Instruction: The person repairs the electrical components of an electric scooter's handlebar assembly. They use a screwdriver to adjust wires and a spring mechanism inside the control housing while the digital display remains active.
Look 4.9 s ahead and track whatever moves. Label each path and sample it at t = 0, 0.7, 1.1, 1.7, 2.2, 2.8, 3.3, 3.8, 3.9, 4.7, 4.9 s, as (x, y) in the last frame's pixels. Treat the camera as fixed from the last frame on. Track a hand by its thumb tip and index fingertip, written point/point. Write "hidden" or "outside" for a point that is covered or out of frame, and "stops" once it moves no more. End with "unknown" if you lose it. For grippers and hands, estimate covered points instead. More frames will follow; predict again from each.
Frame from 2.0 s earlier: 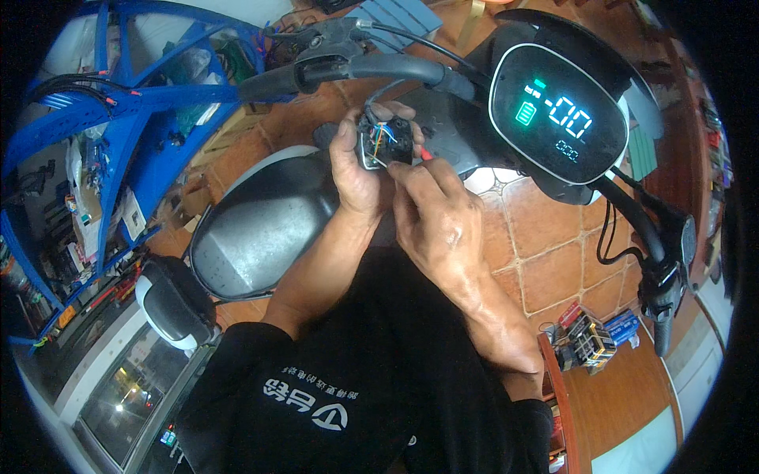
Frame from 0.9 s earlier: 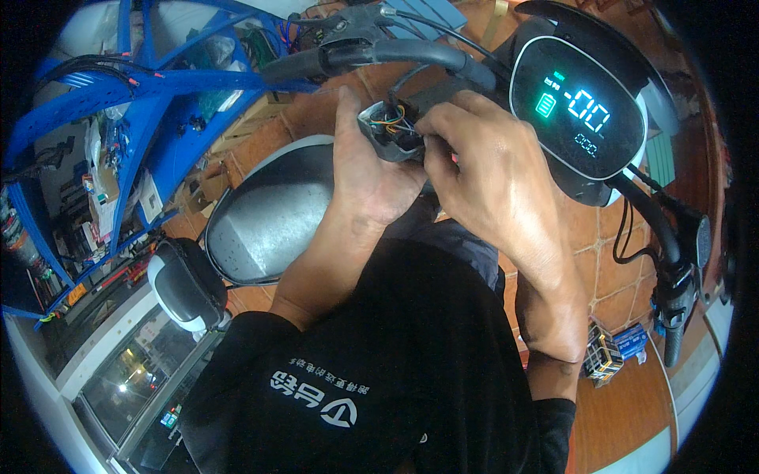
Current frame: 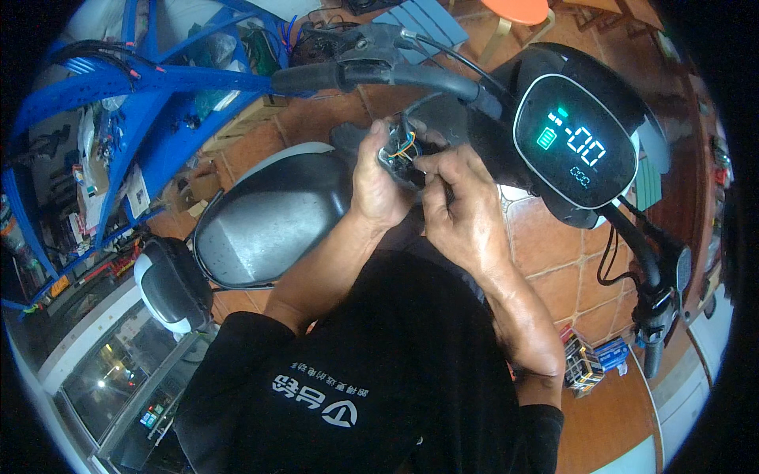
black handlebar switch housing with colored wires: (402, 155) (378, 156) (398, 126) (353, 128) stops
metal coil spring with long hook: (413, 164) (415, 177) (399, 159) (368, 155) stops
small clear-handled screwdriver: hidden hidden hidden hidden hidden (335, 92) (358, 117) (356, 110) (355, 109) (257, 111) hidden
left hand: (367, 120)/(417, 127) (377, 127)/(429, 122) (374, 106)/(431, 102) (234, 231)/(237, 237) (255, 239)/(256, 245) (258, 244)/(258, 250) (254, 241)/(253, 249) (256, 240)/(255, 247) (257, 241)/(256, 248) (243, 214)/(249, 225) (244, 207)/(245, 208)
right hand: (432, 179)/(425, 166) (442, 181)/(453, 151) (434, 174)/(459, 128) (357, 113)/(360, 107) (362, 99)/(364, 98) (356, 98)/(357, 96) (363, 106)/(364, 104) (368, 110)/(364, 109) (365, 106)/(361, 105) (218, 100)/(219, 96) (269, 268)/(264, 251)

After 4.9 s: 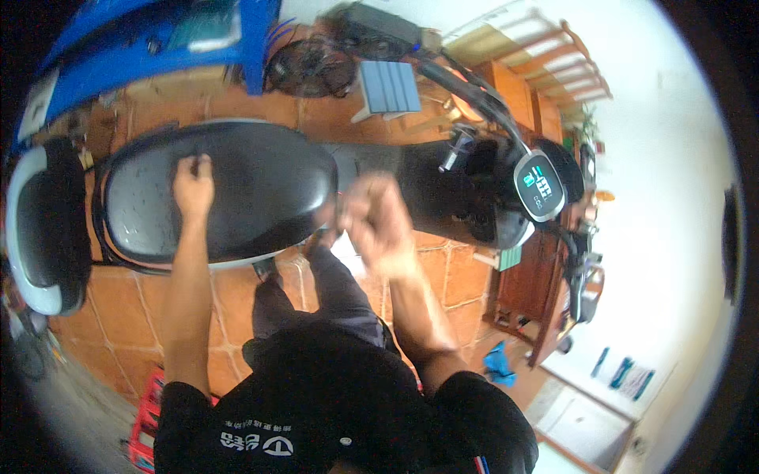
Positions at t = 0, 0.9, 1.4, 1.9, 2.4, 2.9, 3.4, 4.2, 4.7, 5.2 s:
black handlebar switch housing with colored wires: (461, 137) (476, 174) (509, 183) (519, 185) (516, 187) (525, 188) (518, 183) (514, 181) (508, 179) (505, 180)
metal coil spring with long hook: (451, 159) (467, 201) (510, 210) (535, 208) (527, 210) (526, 214) (528, 205) (508, 202) (508, 197) (504, 197)
left hand: (217, 155)/(208, 159) (453, 134)/(473, 155) (474, 150)/(495, 172) (481, 151)/(506, 177) (480, 156)/(504, 180) (488, 155)/(510, 173) (484, 159)/(499, 169) stops
right hand: (347, 217)/(355, 193) (469, 249)/(485, 232) (497, 219)/(500, 212) (519, 213)/(525, 207) (512, 216)/(519, 209) (509, 224)/(527, 213) (522, 231)/(528, 205) (508, 219)/(506, 198) (499, 215)/(500, 199) (496, 216)/(498, 197)

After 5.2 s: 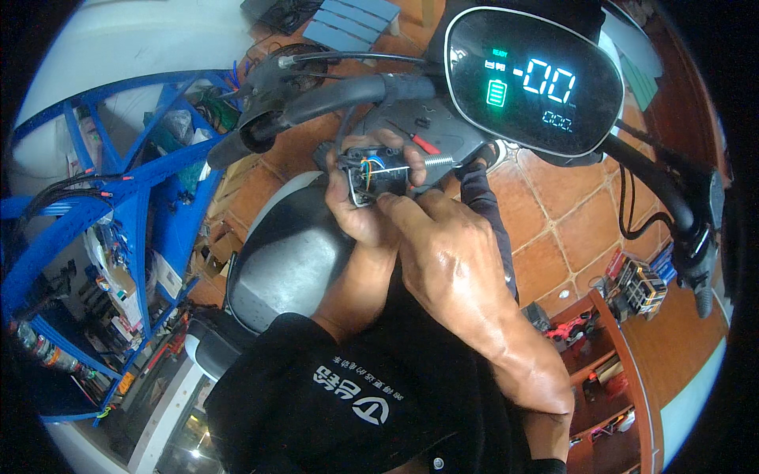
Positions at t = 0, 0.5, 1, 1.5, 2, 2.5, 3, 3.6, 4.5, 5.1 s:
black handlebar switch housing with colored wires: (375, 175) (373, 174) (372, 178) (361, 182) (366, 186) (354, 182) (330, 181) (317, 180) (292, 175) (299, 177)
metal coil spring with long hook: (433, 161) (431, 155) (435, 170) (426, 202) (424, 209) (394, 229) (364, 234) (352, 232) (337, 223) (340, 229)
small clear-handled screwdriver: hidden hidden hidden (432, 189) (440, 195) (422, 177) (402, 159) (340, 156) (332, 126) (304, 164)
left hand: (321, 172)/(365, 141) (321, 176)/(351, 138) (317, 172)/(355, 138) (312, 159)/(362, 137) (297, 165)/(369, 140) (291, 188)/(351, 141) (277, 181)/(335, 150) (265, 186)/(315, 150) (236, 197)/(298, 127) (239, 202)/(298, 131)
right hand: (413, 231)/(396, 202) (402, 241)/(388, 203) (408, 240)/(391, 205) (424, 218)/(437, 188) (420, 223)/(434, 204) (390, 250)/(403, 220) (432, 188)/(408, 154) (386, 158)/(362, 139) (380, 136)/(359, 118) (352, 169)/(334, 160)

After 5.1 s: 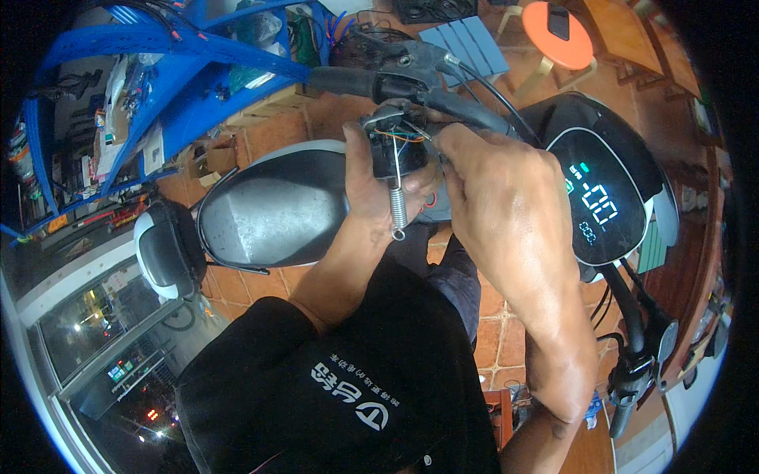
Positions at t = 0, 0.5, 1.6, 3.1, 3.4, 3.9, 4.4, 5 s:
metal coil spring with long hook: (397, 204) (389, 200) (381, 202) (384, 207) (384, 204) (382, 202) (381, 200) (375, 194)
small clear-handled screwdriver: (429, 139) (428, 136) (428, 131) (436, 135) (439, 132) (435, 132) (443, 135) (451, 132)
left hand: (329, 125)/(420, 110) (337, 120)/(424, 124) (346, 109)/(422, 124) (351, 114)/(420, 125) (352, 109)/(420, 123) (345, 115)/(425, 122) (354, 109)/(420, 124) (349, 99)/(418, 113)
right hand: (460, 168)/(454, 153) (453, 164)/(441, 142) (463, 149)/(452, 138) (471, 146)/(457, 139) (471, 140)/(458, 131) (467, 137)/(457, 133) (469, 148)/(464, 142) (481, 143)/(471, 129)

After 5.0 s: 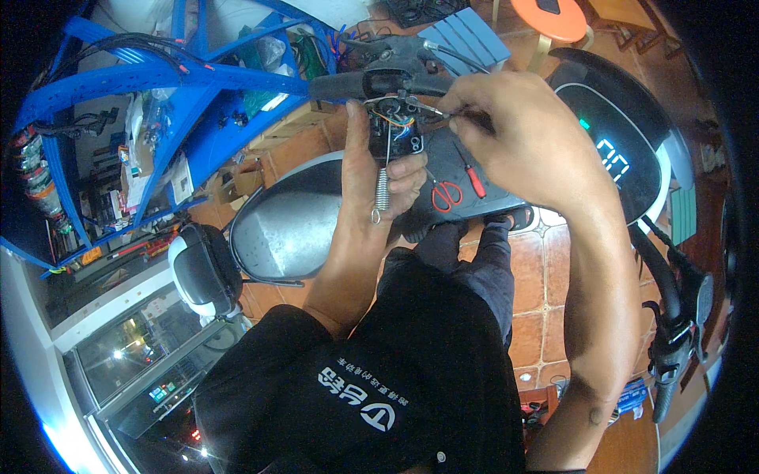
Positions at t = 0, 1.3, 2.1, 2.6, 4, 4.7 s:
black handlebar switch housing with colored wires: (394, 127) (404, 134) (410, 133) (407, 142) (398, 140) (399, 138)
metal coil spring with long hook: (382, 187) (505, 189) (433, 222) (437, 212) (436, 169) (436, 162)
small clear-handled screwdriver: (438, 113) (549, 213) (507, 227) (468, 170) (425, 135) (422, 133)
left hand: (343, 102)/(410, 104) (355, 112)/(421, 107) (352, 104)/(420, 119) (350, 116)/(421, 110) (345, 120)/(392, 93) (346, 122)/(400, 93)
right hand: (468, 117)/(456, 106) (512, 214)/(509, 206) (498, 240)/(482, 208) (502, 210)/(486, 171) (464, 141)/(454, 131) (473, 158)/(455, 136)

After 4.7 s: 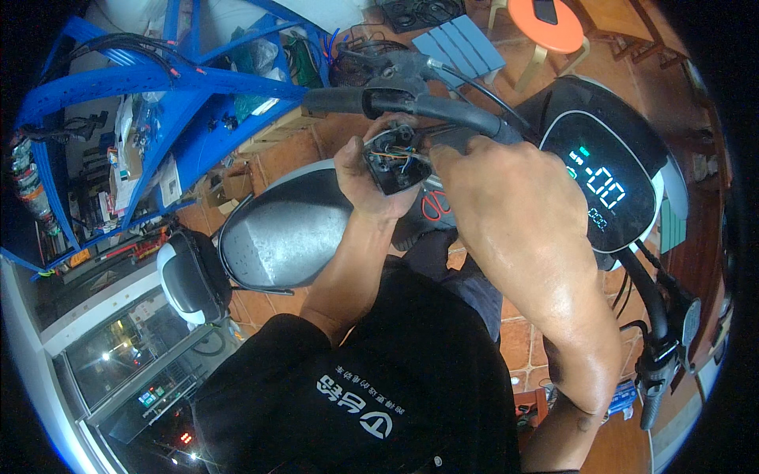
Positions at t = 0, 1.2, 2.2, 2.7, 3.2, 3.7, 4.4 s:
black handlebar switch housing with colored wires: (396, 158) (403, 157) (406, 163) (408, 164) (411, 170) (407, 169) (398, 159)
metal coil spring with long hook: (433, 182) (430, 207) (439, 226) (438, 223) hidden hidden hidden
small clear-handled screwdriver: (423, 159) (416, 167) (421, 171) (423, 170) (420, 176) (445, 181) (423, 144)
left hand: (343, 139)/(398, 111) (349, 126)/(409, 126) (358, 133)/(421, 143) (359, 138)/(418, 151) (362, 150)/(411, 130) (354, 163)/(413, 122) (356, 127)/(419, 115)
right hand: (474, 187)/(456, 163) (468, 209)/(444, 171) (463, 197)/(450, 177) (464, 197)/(447, 170) (470, 220)/(451, 185) (482, 210)/(465, 178) (469, 147)/(444, 131)

